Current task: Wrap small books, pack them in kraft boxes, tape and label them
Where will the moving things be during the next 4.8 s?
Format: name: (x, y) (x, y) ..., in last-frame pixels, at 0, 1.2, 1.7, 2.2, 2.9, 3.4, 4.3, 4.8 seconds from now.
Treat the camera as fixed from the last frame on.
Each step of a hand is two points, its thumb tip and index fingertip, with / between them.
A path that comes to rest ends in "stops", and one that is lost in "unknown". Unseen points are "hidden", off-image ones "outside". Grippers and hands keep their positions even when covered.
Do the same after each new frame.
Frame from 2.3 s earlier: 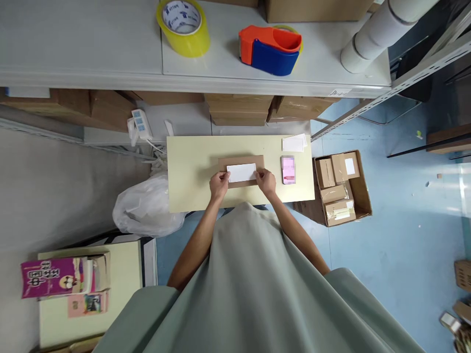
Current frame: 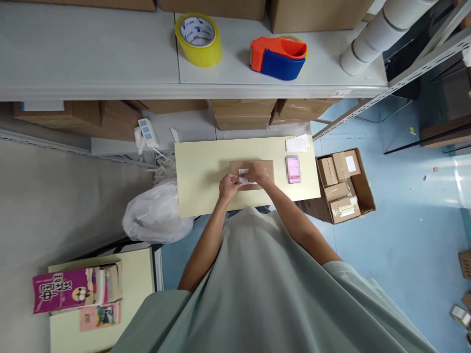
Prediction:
small kraft box: (252, 175) (252, 175) (253, 175) (264, 188) (338, 191) (354, 196) (359, 186) (359, 186)
white shipping label: (247, 176) (256, 176) (253, 176) (294, 177) (352, 178) hidden hidden hidden
left hand: (241, 184)/(237, 178) (241, 184)/(238, 179) (238, 183)/(230, 180) (246, 192)/(243, 183) (341, 199)/(331, 192) (371, 193)/(364, 186) (349, 196)/(334, 192) (302, 268)/(293, 250)
right hand: (237, 175)/(246, 179) (240, 171)/(242, 179) (277, 168)/(274, 179) (298, 193)/(292, 186) (373, 187)/(368, 195) (395, 198)/(384, 201) (378, 187)/(363, 185) (320, 230)/(308, 218)

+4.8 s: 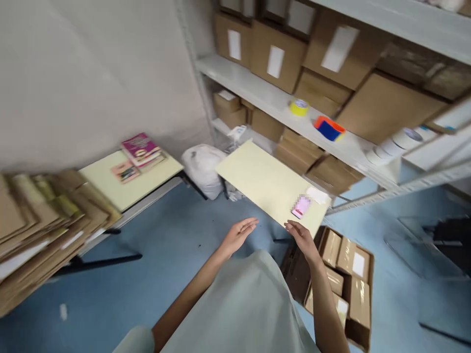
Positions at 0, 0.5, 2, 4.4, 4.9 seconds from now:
small pink book with dark picture: (125, 173) (125, 173) (121, 176) (147, 162) (162, 176)
left hand: (256, 224)/(258, 219) (139, 223)/(156, 219) (114, 175)/(118, 174) (142, 158)/(133, 157) (144, 170)/(146, 172)
right hand: (288, 225)/(285, 221) (185, 208)/(191, 207) (124, 153)/(131, 157) (146, 155)/(151, 149) (160, 170)/(162, 170)

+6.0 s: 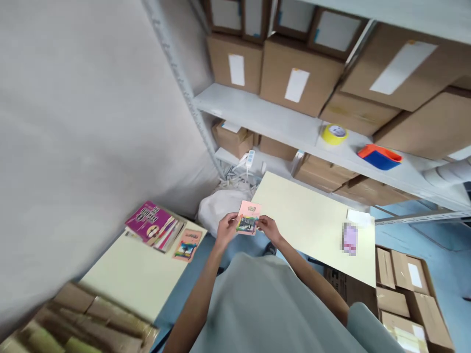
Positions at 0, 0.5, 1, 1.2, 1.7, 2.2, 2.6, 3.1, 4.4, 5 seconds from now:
small pink book with dark picture: (248, 218) (305, 202) (306, 199) (300, 198) (313, 198) (318, 198) (316, 194) (314, 197) (323, 190) (322, 190)
left hand: (241, 216)/(240, 216) (314, 197)/(306, 195) (319, 196)/(310, 193) (314, 201)/(307, 195) (317, 198)/(308, 190) (329, 196)/(321, 196) (329, 199)/(326, 195) (320, 195)/(310, 189) (331, 185)/(325, 185) (341, 181)/(323, 191)
right hand: (253, 221)/(255, 221) (328, 204)/(320, 205) (331, 200)/(325, 199) (322, 201)/(315, 199) (334, 199)/(325, 200) (347, 198)/(333, 197) (335, 198)/(326, 194) (347, 198)/(332, 198) (363, 192)/(352, 190) (361, 189)/(350, 202)

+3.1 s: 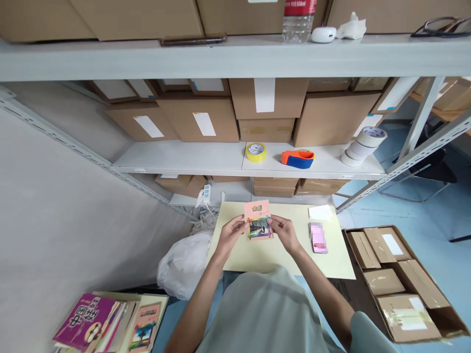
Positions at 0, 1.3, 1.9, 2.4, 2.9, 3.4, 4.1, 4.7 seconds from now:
small pink book with dark picture: (258, 220) (253, 214) (250, 216) (247, 216) (251, 214) (247, 246) (230, 215) (230, 215)
left hand: (249, 223)/(247, 216) (234, 220)/(237, 218) (237, 214)/(234, 226) (243, 223)/(247, 217) (246, 226)/(247, 218) (239, 246)/(238, 243) (206, 238)/(207, 229) (181, 252)/(184, 253)
right hand: (268, 219)/(263, 221) (268, 214)/(266, 211) (260, 214)/(265, 225) (253, 220)/(255, 215) (249, 221)/(250, 218) (250, 246)/(254, 245) (228, 228)/(233, 226) (197, 247)/(199, 245)

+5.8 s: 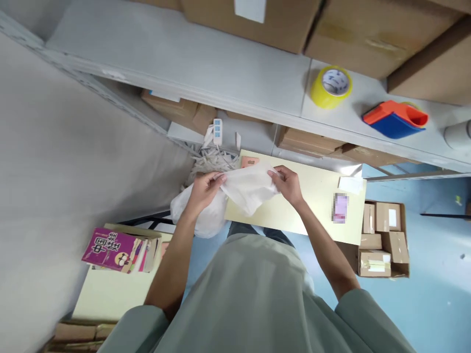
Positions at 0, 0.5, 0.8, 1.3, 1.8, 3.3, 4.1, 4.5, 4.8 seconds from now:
translucent white wrapping sheet: (249, 186) (341, 191) (332, 194) (299, 195) (294, 192) (295, 197) (296, 192) stops
left hand: (228, 175)/(227, 179) (318, 200)/(305, 201) (304, 188)/(292, 193) (273, 178)/(277, 172) (272, 190)/(263, 184) (267, 191)/(264, 189) (267, 181)/(263, 179) (290, 193)/(288, 181) (282, 193)/(277, 179)
right hand: (269, 171)/(271, 175) (362, 179)/(352, 184) (354, 189)/(347, 195) (313, 213)/(315, 217) (316, 194)/(317, 198) (320, 191)/(320, 193) (326, 185)/(323, 186) (290, 193)/(290, 183) (299, 196)/(304, 185)

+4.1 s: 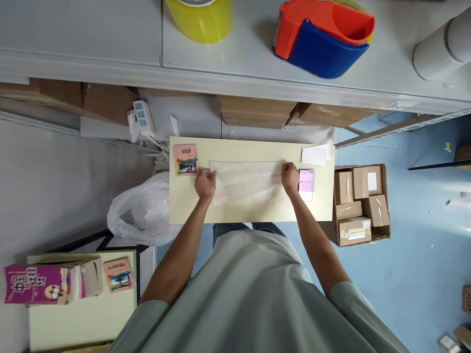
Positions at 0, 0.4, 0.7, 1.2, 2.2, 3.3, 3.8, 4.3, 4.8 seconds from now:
small pink book with dark picture: (185, 159) (185, 159) (185, 159) (185, 159) (185, 160) (257, 183) (257, 183) stops
left hand: (213, 172)/(210, 170) (243, 181)/(240, 168) (234, 184)/(226, 168) (244, 186)/(237, 170) (186, 167)/(177, 167) (251, 188)/(249, 190) (249, 186)/(248, 188) (247, 187)/(246, 186) (254, 194)/(251, 186)
right hand: (285, 164)/(285, 165) (242, 182)/(242, 169) (255, 183)/(261, 168) (247, 188)/(251, 173) (230, 188)/(232, 172) (266, 194)/(267, 198) (280, 186)/(282, 186) (274, 185)/(276, 189) (256, 185)/(256, 188)

